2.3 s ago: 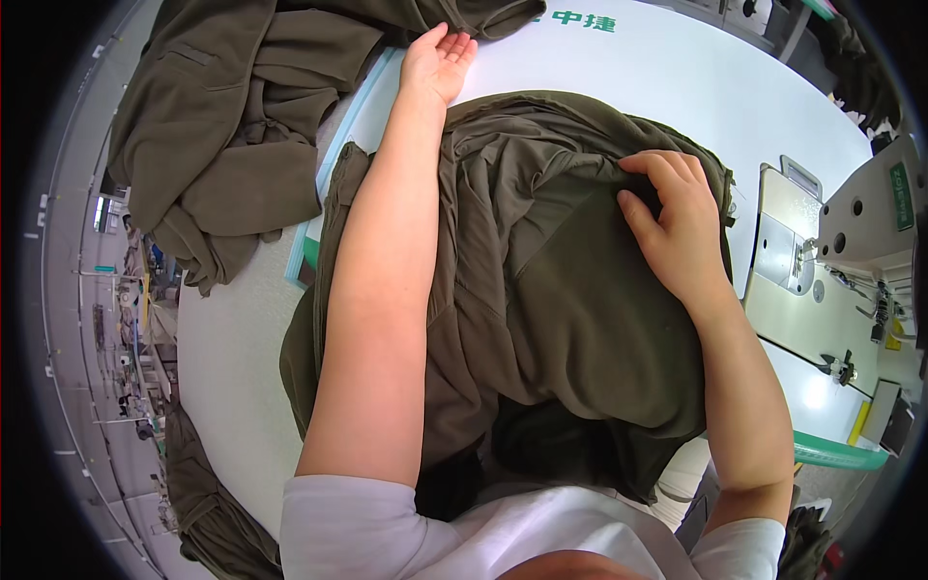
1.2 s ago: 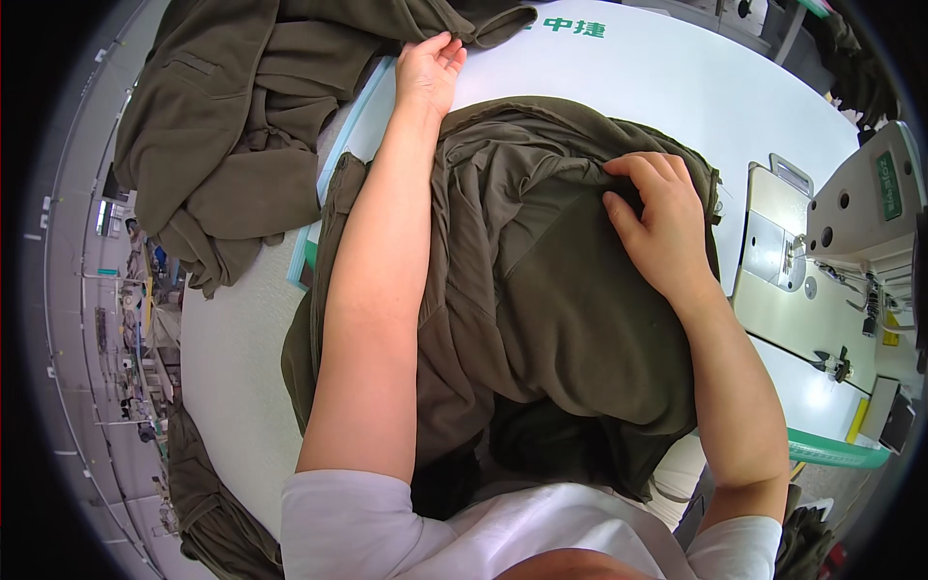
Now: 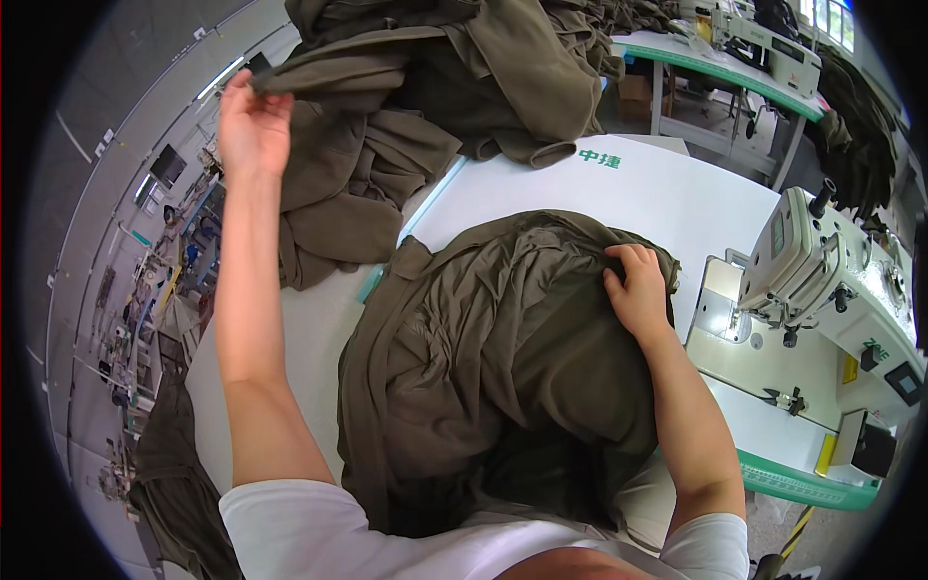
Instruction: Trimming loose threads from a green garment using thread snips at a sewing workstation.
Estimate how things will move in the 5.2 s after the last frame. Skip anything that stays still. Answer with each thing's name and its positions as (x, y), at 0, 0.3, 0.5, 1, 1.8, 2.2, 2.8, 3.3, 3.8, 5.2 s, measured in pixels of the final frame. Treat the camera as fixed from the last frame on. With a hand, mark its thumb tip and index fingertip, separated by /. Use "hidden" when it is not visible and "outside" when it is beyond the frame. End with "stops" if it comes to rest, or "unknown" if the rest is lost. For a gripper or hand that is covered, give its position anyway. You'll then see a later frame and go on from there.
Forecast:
olive green zippered fleece jacket: (450, 72) (434, 97) (465, 126) (445, 141) (454, 153) (462, 153) (462, 156) (462, 162) (463, 166) (353, 113)
left hand: (251, 90)/(246, 76) (316, 166)/(327, 163) (417, 193)/(424, 183) (455, 185)/(438, 160) (492, 206)/(490, 170) (486, 201)/(491, 177) (486, 197)/(479, 188) (487, 202)/(483, 195) (485, 207)/(490, 201) unknown
right hand: (610, 274)/(612, 251) (614, 268)/(624, 230) (610, 269)/(619, 230) (613, 268)/(614, 241) (492, 213)/(500, 193) (491, 215)/(496, 198) (482, 216)/(485, 211) (489, 201)/(488, 198) (501, 197)/(497, 197) (541, 213)/(595, 169)

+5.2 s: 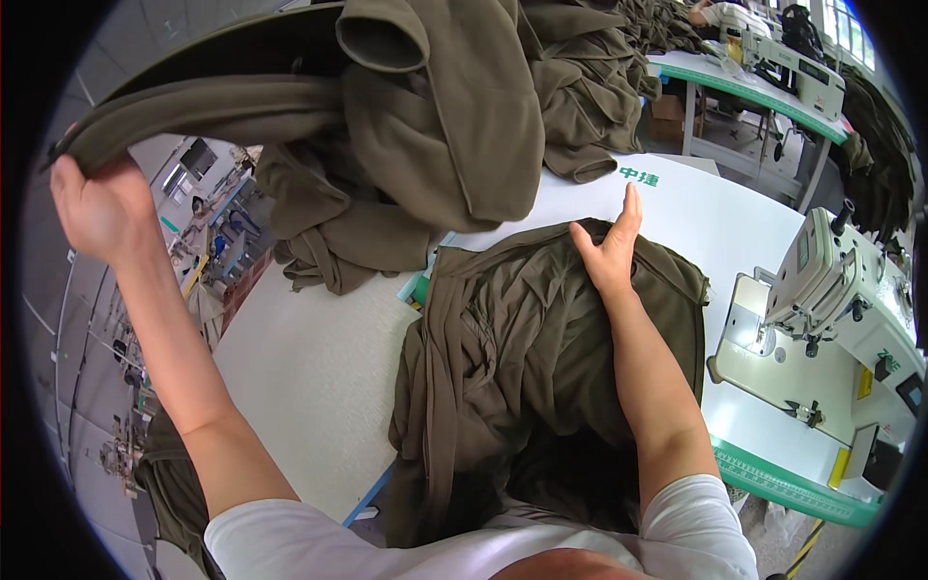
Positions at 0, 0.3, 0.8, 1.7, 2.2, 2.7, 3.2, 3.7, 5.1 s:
olive green zippered fleece jacket: (406, 116) (447, 195) (465, 221) (460, 283) (533, 340) (598, 307) (543, 275) (565, 272) (606, 461)
olive green jacket with lining showing: (529, 348) (529, 348) (529, 348) (529, 348) (529, 348) (529, 348) (511, 429) hidden (264, 390)
heap of olive green fleece garments: (341, 217) (341, 217) (341, 217) (330, 161) (276, 155) (341, 236) (341, 236) (341, 236) (408, 207)
left hand: (72, 157)/(79, 129) (223, 196)/(243, 176) (547, 339)/(567, 319) (460, 113)/(460, 82) (357, 62)/(347, 41) (446, 242)/(425, 181) (358, 394)/(367, 351) unknown
right hand: (581, 225)/(634, 185) (574, 234)/(624, 186) (493, 321)/(504, 262) (514, 404)/(506, 377) (789, 575)/outside (789, 299)/(764, 269) (737, 76)/(706, 60) (767, 160)/(744, 132) unknown

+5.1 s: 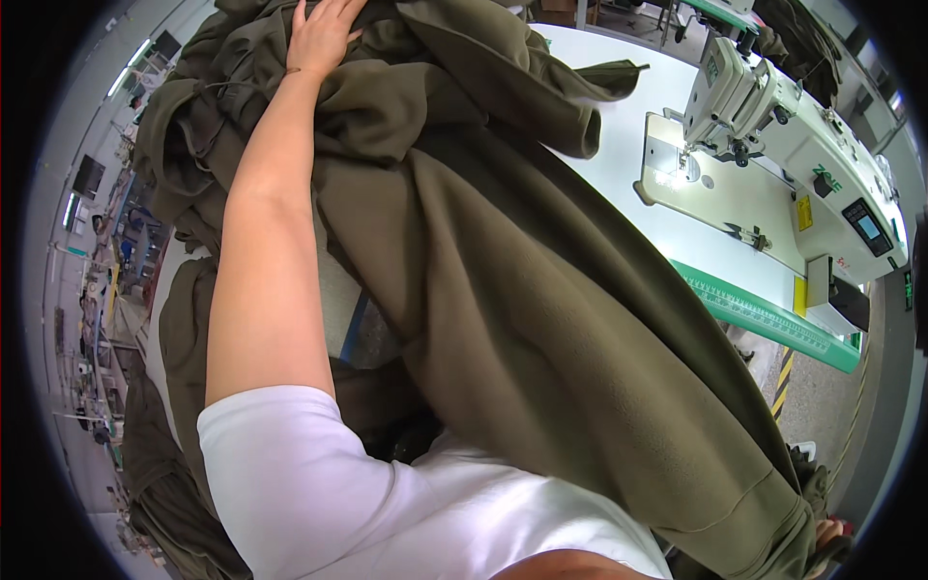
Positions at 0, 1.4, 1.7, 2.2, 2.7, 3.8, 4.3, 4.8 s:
olive green zippered fleece jacket: (558, 319) (605, 380) (620, 388) (630, 383) (655, 309) (635, 397) stops
heap of olive green fleece garments: (304, 101) (317, 87) (360, 99) (438, 108) stops
left hand: (366, 31)/outside (337, 44)/(330, 16) (410, 72)/(411, 61) (688, 301)/(699, 283) (585, 11)/(602, 5) (685, 308)/(686, 309) (684, 321)/(680, 308) (676, 333)/(675, 314)
right hand: (748, 536)/(740, 530) (801, 499)/(805, 482) (792, 496)/(801, 467) (687, 337)/(672, 302) (628, 430)/(643, 406) (708, 310)/(701, 305) (713, 311)/(709, 304) (702, 308)/(698, 306)

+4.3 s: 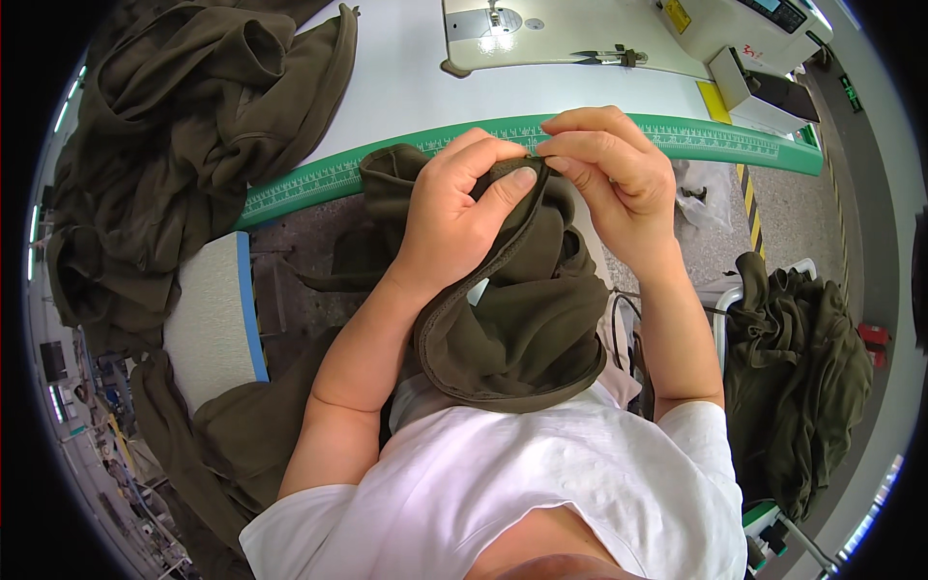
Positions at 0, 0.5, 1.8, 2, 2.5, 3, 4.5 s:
left hand: (531, 175)/(524, 163) (535, 194)/(525, 173) (498, 149)/(507, 155) (503, 157)/(510, 160) (497, 156)/(510, 162) (495, 155)/(503, 159) (477, 228)/(465, 207)
right hand: (561, 145)/(551, 139) (548, 148)/(543, 148) (527, 168)/(527, 181) (533, 162)/(530, 175) (534, 159)/(535, 178) (518, 170)/(523, 181) (544, 203)/(537, 191)

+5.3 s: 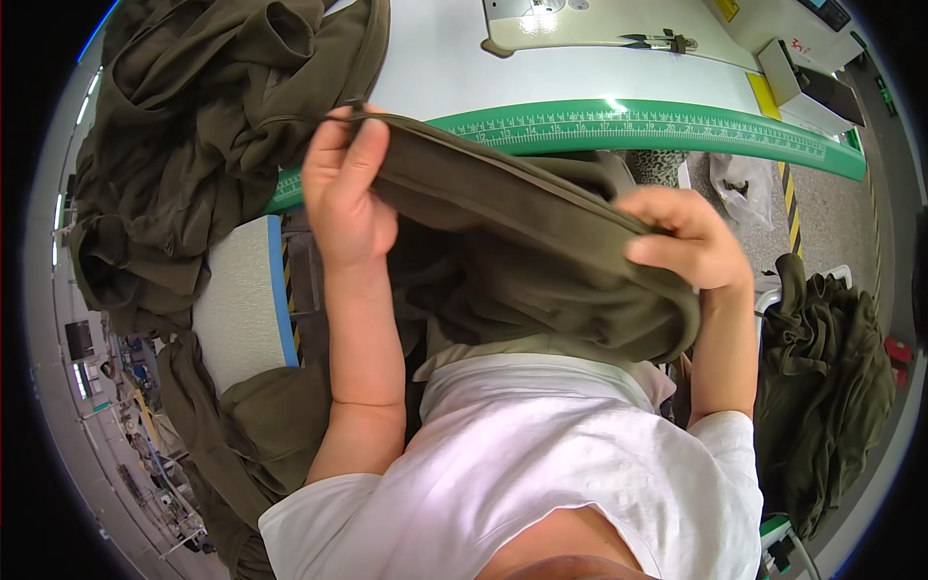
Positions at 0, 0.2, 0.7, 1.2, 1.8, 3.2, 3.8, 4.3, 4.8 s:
olive green zippered fleece jacket: (536, 261) (567, 256) (568, 274) (563, 275) (566, 273) (567, 276) (567, 279) stops
left hand: (374, 129)/(374, 118) (494, 158)/(510, 151) (553, 181)/(556, 166) (554, 178)/(558, 171) (564, 185)/(565, 187) (542, 202)/(560, 204) (539, 202)/(555, 203) stops
right hand: (632, 244)/(612, 213) (661, 227)/(645, 207) (586, 175)/(584, 181) (591, 166)/(587, 184) (589, 182)/(577, 170) (587, 224)/(587, 217) (581, 229)/(584, 221) unknown

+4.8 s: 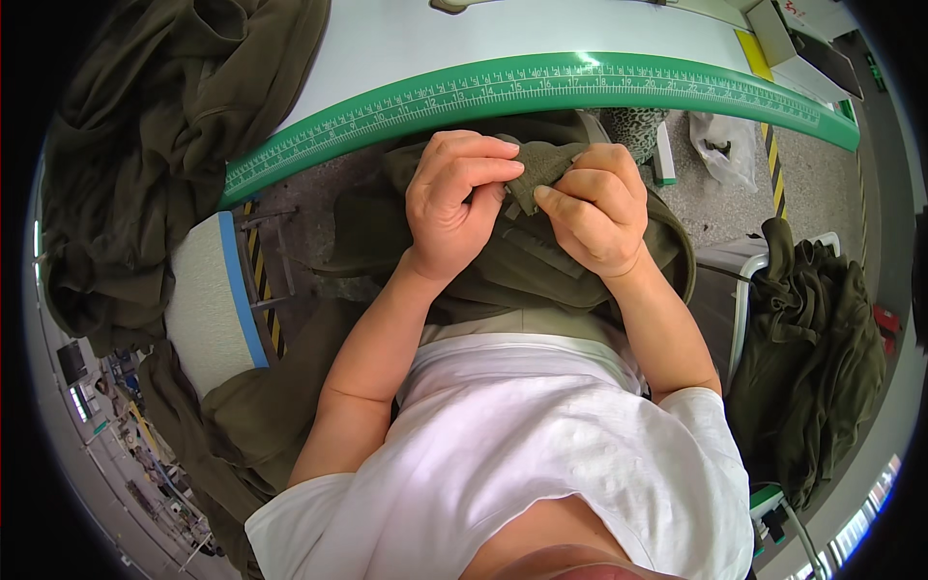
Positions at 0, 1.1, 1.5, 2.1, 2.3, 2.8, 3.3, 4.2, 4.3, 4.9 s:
olive green zippered fleece jacket: (529, 261) (527, 251) (529, 250) (529, 250) (528, 251) (530, 246) (532, 247) (551, 242) (548, 245) hidden
black thread snips: outside outside outside outside outside outside outside (655, 36) (634, 93) (549, 179)
left hand: (499, 172)/(513, 170) (511, 144)/(517, 150) (512, 152)/(515, 154) (506, 142)/(512, 145) (502, 139)/(506, 139) (498, 139)/(506, 137) (520, 166)/(515, 125) (510, 161)/(504, 147) (507, 161)/(502, 147) unknown
right hand: (544, 203)/(543, 193) (523, 128)/(525, 126) (528, 125)/(525, 129) (550, 114)/(552, 110) (557, 146)/(560, 137) (536, 160)/(538, 134) (533, 163)/(540, 138) (660, 31)/(646, 25) (642, 79)/(616, 80) (550, 188)/(525, 197)

